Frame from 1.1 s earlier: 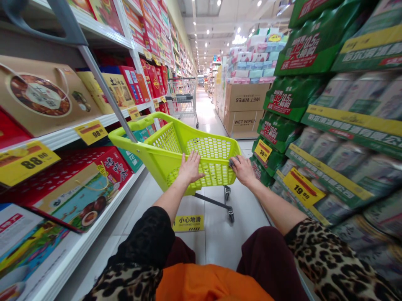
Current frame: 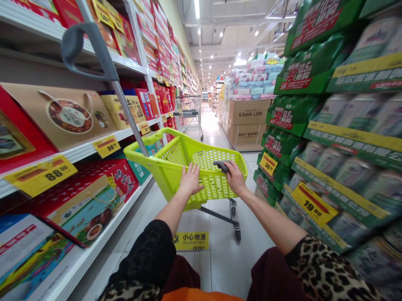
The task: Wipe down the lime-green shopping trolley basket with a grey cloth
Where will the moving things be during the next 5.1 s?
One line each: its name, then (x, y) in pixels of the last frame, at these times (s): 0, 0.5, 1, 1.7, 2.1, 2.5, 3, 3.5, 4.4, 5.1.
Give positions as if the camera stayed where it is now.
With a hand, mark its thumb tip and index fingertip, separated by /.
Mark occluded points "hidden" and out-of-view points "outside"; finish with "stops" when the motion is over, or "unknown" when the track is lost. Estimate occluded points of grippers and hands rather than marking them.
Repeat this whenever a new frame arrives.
grey cloth: (222, 166) (223, 171) (239, 170) (227, 168) (212, 168) (227, 167) (239, 169) (233, 172) (228, 169) (214, 173)
left hand: (204, 185)/(200, 167) (205, 186)/(201, 167) (196, 184)/(195, 165) (198, 184)/(195, 165) (200, 185)/(198, 166) (205, 185)/(201, 166) (186, 182)/(187, 165) (188, 186)/(189, 167) (178, 182)/(182, 165) (168, 182)/(171, 164)
right hand: (231, 172)/(225, 164) (221, 179)/(221, 167) (239, 176)/(238, 169) (224, 178)/(225, 166) (212, 179)/(211, 169) (225, 175)/(227, 166) (235, 175)/(238, 169) (232, 176)/(232, 171) (227, 175)/(226, 169) (217, 174)/(214, 168)

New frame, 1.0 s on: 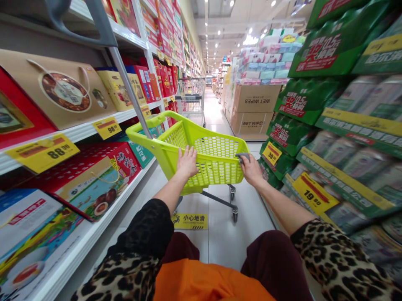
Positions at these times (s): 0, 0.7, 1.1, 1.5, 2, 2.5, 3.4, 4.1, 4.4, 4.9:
grey cloth: (242, 157) (230, 155) (215, 154) (230, 154) (242, 156) (235, 159) (231, 155) (216, 159) (189, 152) (205, 157)
lime-green shopping trolley: (193, 155) (195, 155) (195, 155) (195, 156) (193, 157) (196, 158) (201, 158) (197, 157) stops
left hand: (197, 169)/(197, 150) (200, 169)/(198, 150) (202, 170)/(201, 151) (207, 171)/(203, 151) (188, 166)/(189, 150) (190, 170)/(191, 152) (180, 166)/(184, 149) (170, 165)/(174, 148) stops
right hand: (242, 164)/(241, 157) (227, 165)/(228, 153) (214, 165)/(213, 155) (227, 162)/(230, 153) (238, 162)/(241, 157) (235, 163)/(235, 158) (230, 162)/(229, 155) (219, 160)/(217, 155) (193, 160)/(189, 153) (207, 161)/(204, 154)

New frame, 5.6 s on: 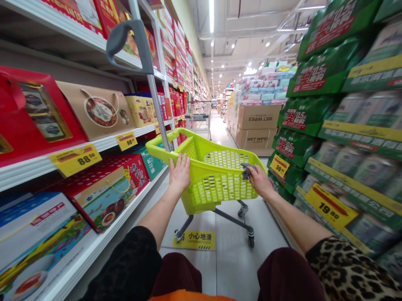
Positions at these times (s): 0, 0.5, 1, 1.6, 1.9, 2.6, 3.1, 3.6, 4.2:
grey cloth: (246, 171) (240, 170) (242, 172) (245, 173) (234, 176) (209, 190) (174, 166) (183, 175) (193, 177)
lime-green shopping trolley: (208, 170) (206, 167) (204, 168) (204, 169) (204, 167) (204, 167) (204, 167) (204, 167) (201, 162)
left hand: (186, 173)/(188, 157) (209, 179)/(215, 164) (212, 181)/(213, 164) (213, 182)/(214, 164) (233, 180)/(236, 168) (208, 183)/(212, 187) (171, 184)/(168, 179) (171, 190)/(168, 179) (214, 173)/(216, 164)
right hand: (249, 173)/(245, 167) (244, 174)/(241, 167) (246, 176)/(242, 168) (250, 176)/(245, 169) (239, 178)/(232, 170) (214, 197)/(204, 190) (178, 172)/(171, 169) (182, 183)/(178, 181) (196, 184)/(191, 180)

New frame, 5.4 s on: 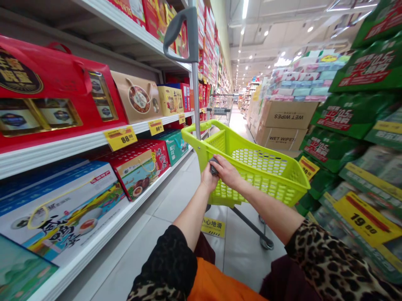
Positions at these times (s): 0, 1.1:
grey cloth: (214, 166) (213, 178)
left hand: (209, 162)/(217, 159) (201, 185)/(201, 171)
right hand: (218, 170)/(210, 162) (214, 180)/(207, 178)

